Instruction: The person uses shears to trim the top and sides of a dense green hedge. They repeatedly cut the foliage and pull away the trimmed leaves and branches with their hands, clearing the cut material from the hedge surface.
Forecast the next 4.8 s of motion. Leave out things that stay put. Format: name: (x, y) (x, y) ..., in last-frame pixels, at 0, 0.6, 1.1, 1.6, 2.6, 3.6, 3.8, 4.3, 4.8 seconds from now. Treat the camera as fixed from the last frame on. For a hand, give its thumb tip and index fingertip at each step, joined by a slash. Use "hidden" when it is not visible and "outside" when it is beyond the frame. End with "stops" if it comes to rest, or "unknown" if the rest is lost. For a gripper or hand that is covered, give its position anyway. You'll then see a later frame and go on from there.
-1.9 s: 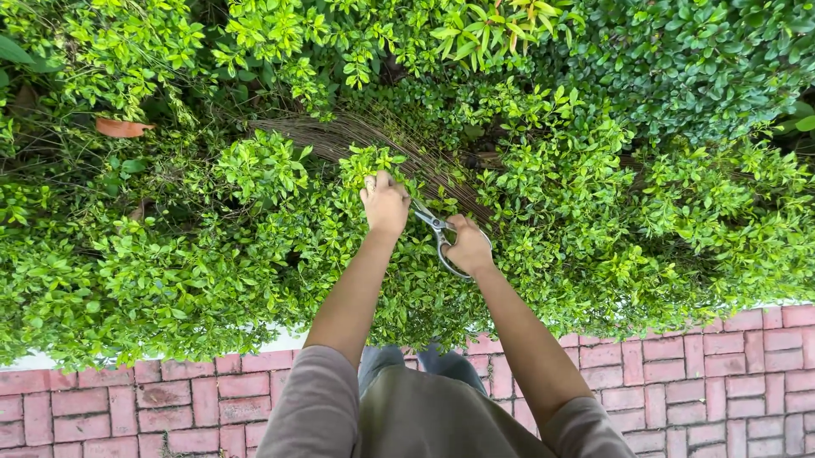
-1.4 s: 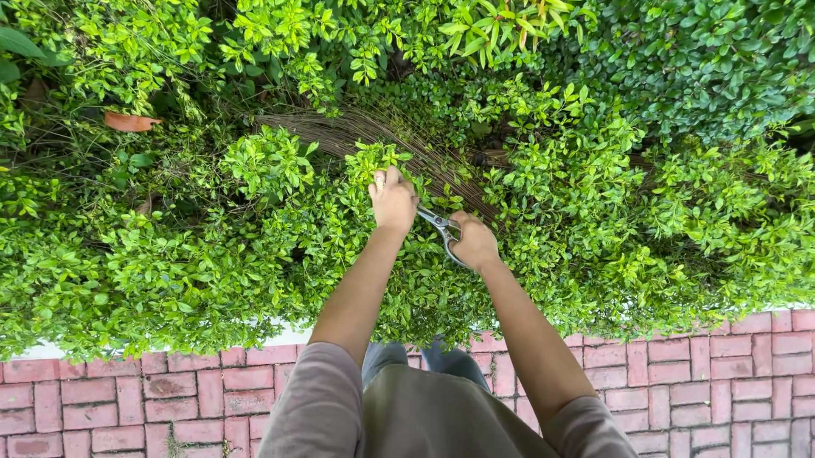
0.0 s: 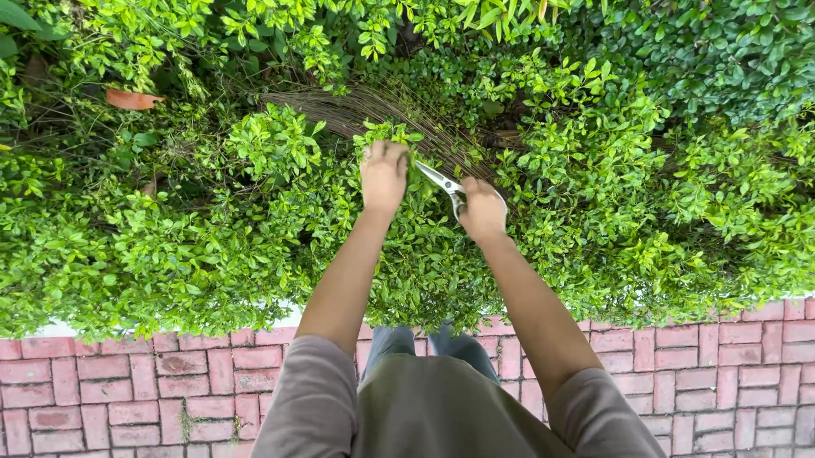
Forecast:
silver metal shears: (452, 188) (427, 275) (394, 243) (424, 258) (432, 246) (436, 255) (421, 234) (437, 261) (437, 255)
left hand: (404, 161)/(406, 159) (368, 259)/(358, 242) (360, 235)/(356, 233) (380, 234)/(376, 230) (395, 233)/(391, 228) (377, 225)/(369, 211) (389, 218)/(385, 212) (384, 239)/(383, 235) (376, 225)/(376, 222)
right hand: (465, 205)/(464, 190) (438, 297)/(439, 265) (410, 249)/(405, 235) (443, 273)/(435, 253) (451, 255)/(445, 237) (447, 270)/(447, 248) (436, 248)/(432, 227) (451, 275)/(450, 253) (451, 279)/(449, 260)

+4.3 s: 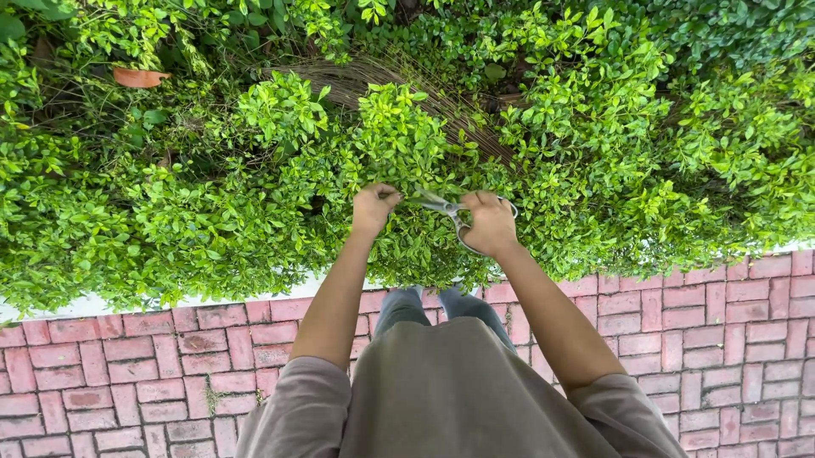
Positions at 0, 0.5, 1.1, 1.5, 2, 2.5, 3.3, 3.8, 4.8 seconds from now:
silver metal shears: (451, 210) (451, 205) (482, 262) (463, 233) (474, 273) (457, 256) (460, 266) (436, 243) (478, 251)
left hand: (397, 194)/(396, 190) (388, 181)/(388, 178) (422, 222)/(421, 207) (431, 212)/(429, 213) (422, 247)/(407, 247) (423, 251)/(411, 250) (329, 258)/(331, 272) (377, 220)/(397, 216) (315, 281)/(326, 292)
right hand: (465, 223)/(464, 201) (465, 228)/(462, 209) (485, 285)/(495, 260) (475, 254)/(477, 232) (479, 295)/(488, 268) (472, 270)/(466, 250) (468, 284)/(473, 259) (436, 267)/(450, 239) (480, 271)/(489, 250)

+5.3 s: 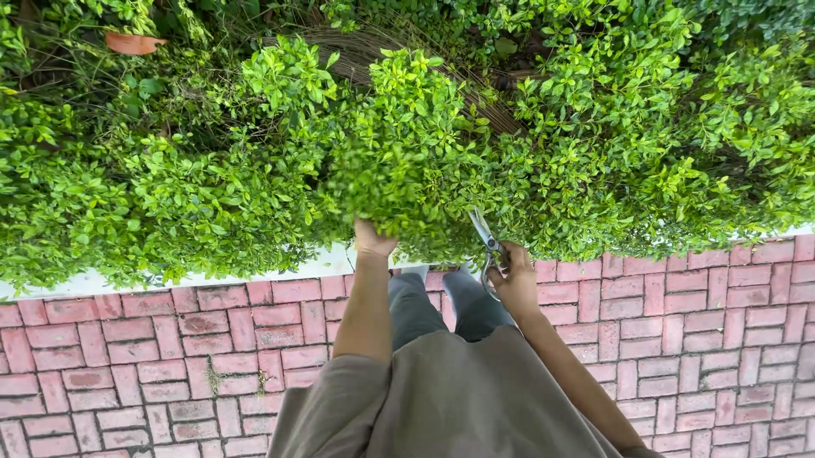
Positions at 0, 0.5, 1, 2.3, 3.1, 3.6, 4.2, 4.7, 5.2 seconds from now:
silver metal shears: (493, 246) (439, 217) (442, 208) (431, 204) (428, 192) (417, 179) (403, 166) (425, 170) (486, 206)
left hand: (355, 199)/(378, 185) (358, 185)/(390, 185) (390, 190)/(404, 185) (382, 193)/(395, 186) (382, 196)/(395, 186) (384, 200)/(390, 192) (394, 197)/(399, 192) (348, 222)/(367, 211) (359, 218)/(376, 211)
right hand: (493, 268)/(504, 242) (436, 243)/(453, 208) (435, 237)/(457, 203) (445, 226)/(445, 200) (439, 212)/(440, 190) (434, 197)/(431, 170) (429, 178)/(423, 169) (448, 189)/(435, 169) (496, 232)/(492, 206)

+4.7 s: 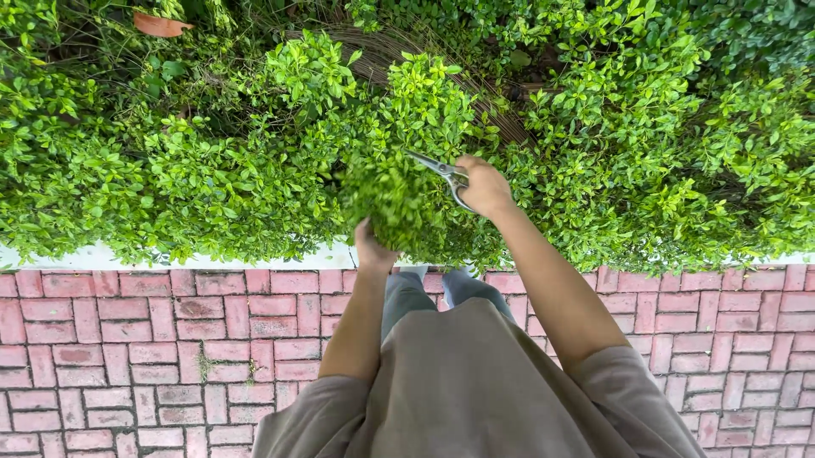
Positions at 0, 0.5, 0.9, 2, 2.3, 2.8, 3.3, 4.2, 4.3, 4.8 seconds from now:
silver metal shears: (447, 172) (504, 212) (478, 224) (454, 197) (439, 195) (434, 175) (461, 167) (444, 207) (439, 208) (434, 161)
left hand: (365, 217)/(383, 208) (373, 216)/(390, 209) (393, 175)/(417, 182) (408, 186)/(425, 185) (407, 189)/(423, 189) (407, 192)/(421, 193) (397, 197)/(416, 195) (387, 203)/(408, 201) (389, 204)/(410, 200) (393, 206)/(413, 202)
right hand: (468, 192)/(457, 172) (512, 238)/(510, 212) (478, 252)/(489, 217) (463, 220)/(466, 192) (453, 214)/(451, 191) (443, 193)/(443, 175) (463, 193)/(476, 163) (453, 230)/(459, 200) (455, 227)/(453, 206) (446, 180)/(445, 157)

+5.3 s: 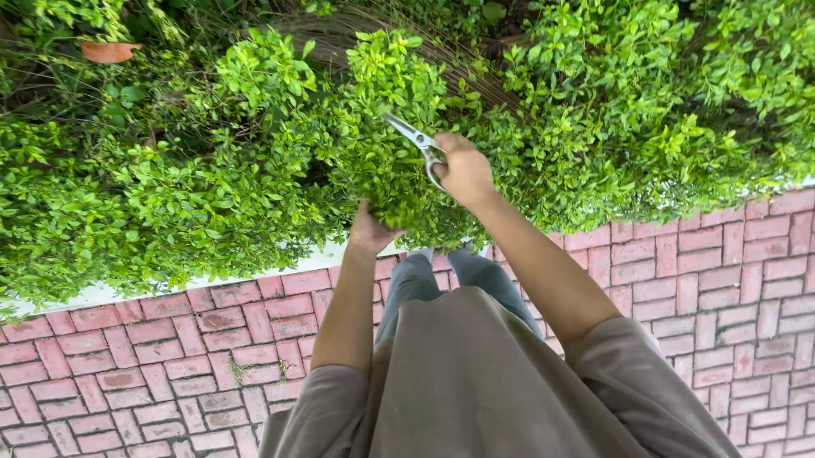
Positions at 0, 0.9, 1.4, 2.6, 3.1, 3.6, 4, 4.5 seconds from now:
silver metal shears: (424, 142) (475, 243) (462, 229) (456, 217) (456, 219) (482, 219) (482, 217) (518, 219)
left hand: (363, 197)/(387, 195) (414, 211)/(439, 205) (418, 203)/(443, 200) (415, 209)/(437, 203) (410, 208)/(438, 205) (410, 209)/(437, 205) (409, 212)/(435, 207) (348, 253)/(349, 250)
right hand: (441, 167)/(439, 142) (478, 266)/(492, 233) (465, 255)/(475, 221) (459, 243)/(470, 210) (469, 241)/(468, 215) (483, 240)/(497, 211) (488, 239)/(499, 211) (520, 241)/(530, 217)

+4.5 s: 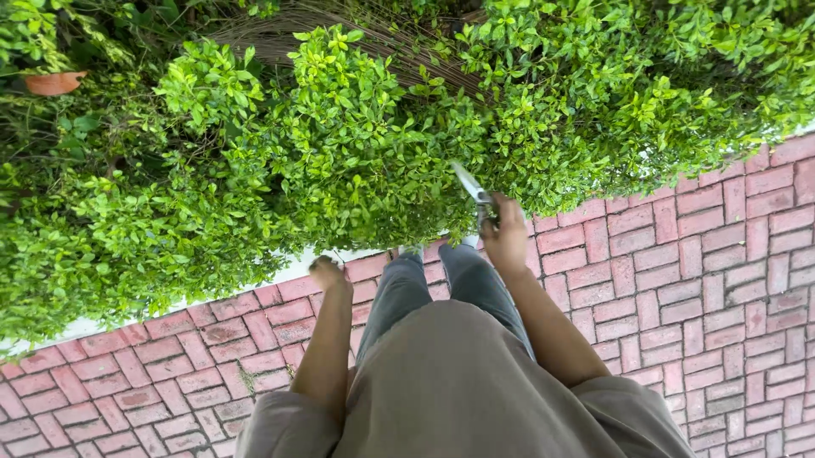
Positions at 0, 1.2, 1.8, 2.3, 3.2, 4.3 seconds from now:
silver metal shears: (484, 200) (596, 190) (560, 236) (482, 230) (554, 236) (515, 224)
left hand: (324, 251)/(326, 247) (508, 151)/(489, 143) (455, 244)/(457, 249) (445, 235)/(442, 232) (511, 204)/(513, 205) (476, 233)/(477, 230)
right hand: (489, 222)/(496, 196) (588, 215)/(605, 194) (566, 255)/(555, 236) (488, 237)/(484, 228) (561, 252)/(557, 237) (523, 233)/(518, 223)

